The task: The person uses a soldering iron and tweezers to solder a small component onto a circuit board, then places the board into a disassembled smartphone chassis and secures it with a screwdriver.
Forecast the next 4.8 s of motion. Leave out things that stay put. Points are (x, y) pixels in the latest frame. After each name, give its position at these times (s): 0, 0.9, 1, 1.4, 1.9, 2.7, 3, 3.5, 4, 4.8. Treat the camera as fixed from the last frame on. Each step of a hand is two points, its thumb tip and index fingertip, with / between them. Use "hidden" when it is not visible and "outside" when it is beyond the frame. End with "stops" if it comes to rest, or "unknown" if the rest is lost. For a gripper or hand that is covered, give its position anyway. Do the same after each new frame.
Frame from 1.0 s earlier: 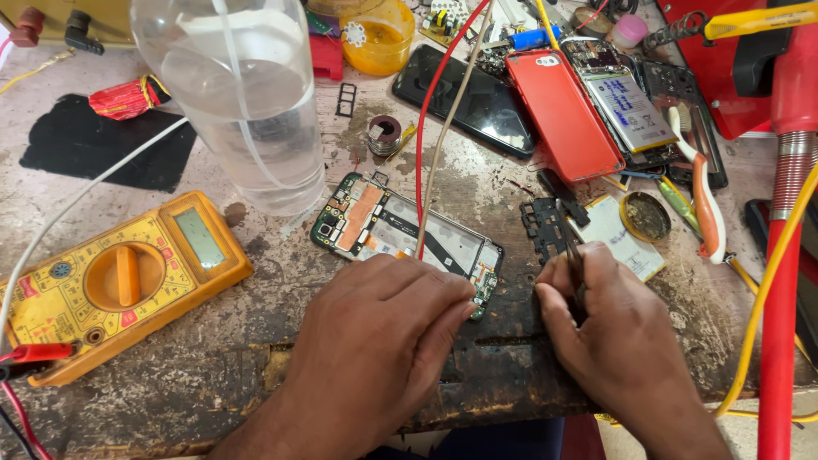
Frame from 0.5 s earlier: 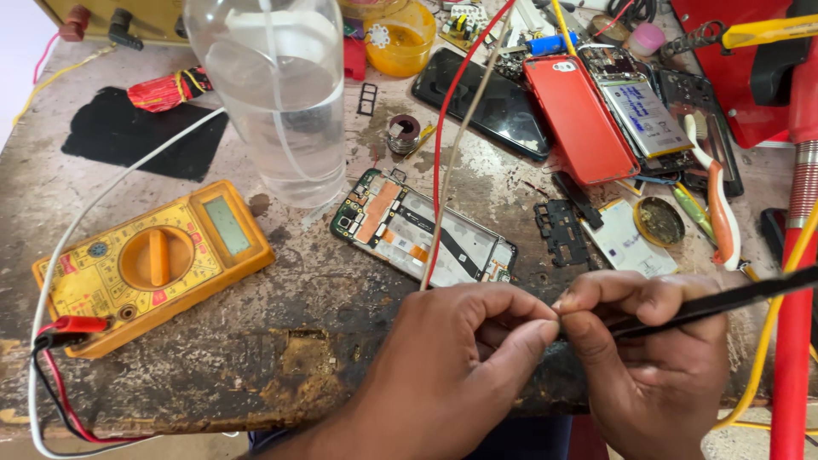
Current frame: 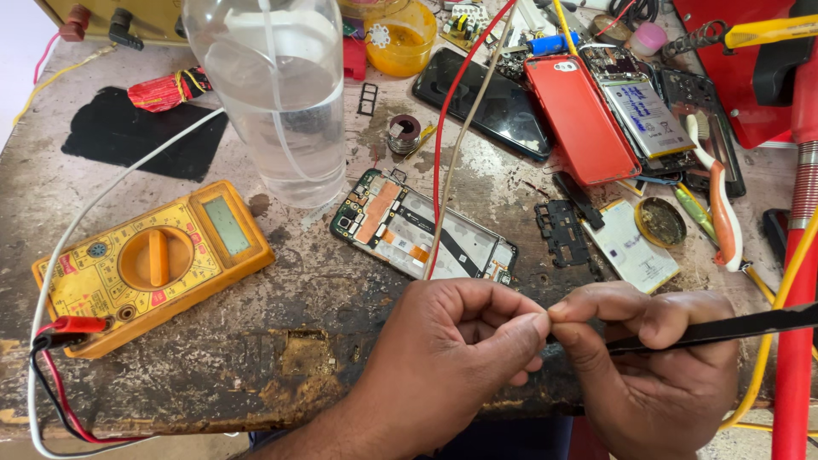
black tweezers: (722, 330) (652, 281) (653, 281) (640, 304) (582, 267) (532, 218) stops
disassembled smartphone chassis: (424, 238) (424, 238) (424, 238) (424, 238) (424, 238) (423, 246) (440, 278) (456, 279) (466, 280) (466, 277)
red and beige power leads: (446, 153) (446, 153) (446, 153) (446, 153) (458, 138) (369, 136) (376, 146) (415, 149) (413, 142) (416, 133)
left hand: (541, 324)/(545, 329) (506, 278)/(513, 286) (502, 277)/(510, 286) (468, 273)/(470, 267) (452, 322)/(437, 276) (322, 265)/(333, 210) (334, 263)/(354, 218) (382, 309)/(406, 268) (390, 285)/(425, 231) (387, 274)/(414, 214)
right hand: (569, 329)/(650, 326) (575, 298)/(603, 306) (581, 298)/(606, 308) (637, 277)/(605, 268) (560, 288)/(572, 266) (460, 323)/(499, 258) (484, 353)/(525, 283) (495, 361)/(537, 292) stops

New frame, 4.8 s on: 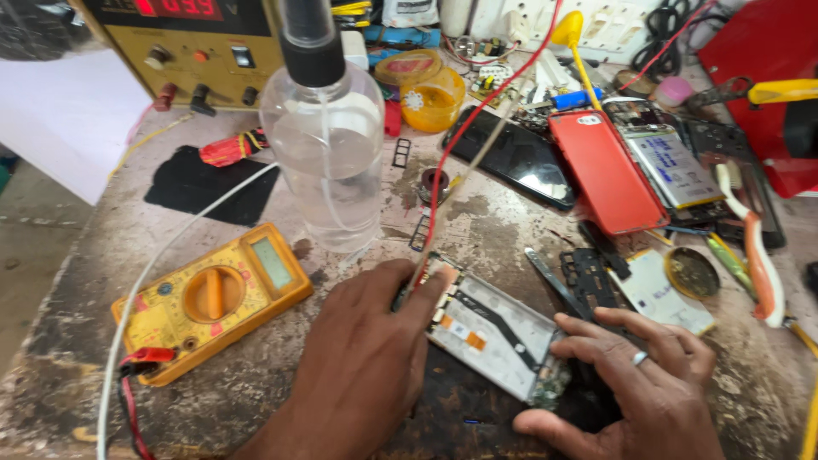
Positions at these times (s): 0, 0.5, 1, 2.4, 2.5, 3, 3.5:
black tweezers: (560, 286) (555, 302) (601, 238) (540, 247) stops
disassembled smartphone chassis: (489, 332) (483, 347) (492, 358) (501, 358) stops
red and beige power leads: (441, 195) (432, 203) (420, 214) (447, 204) stops
left hand: (414, 328)/(439, 272) (419, 328)/(419, 278) (404, 314)/(420, 274) (446, 296)/(452, 274) (448, 298)/(457, 278) (446, 294)/(456, 269) (441, 302)/(459, 279)
right hand: (522, 424)/(565, 354) (574, 325)/(590, 308) (580, 249)/(570, 226) (525, 264)/(534, 252) stops

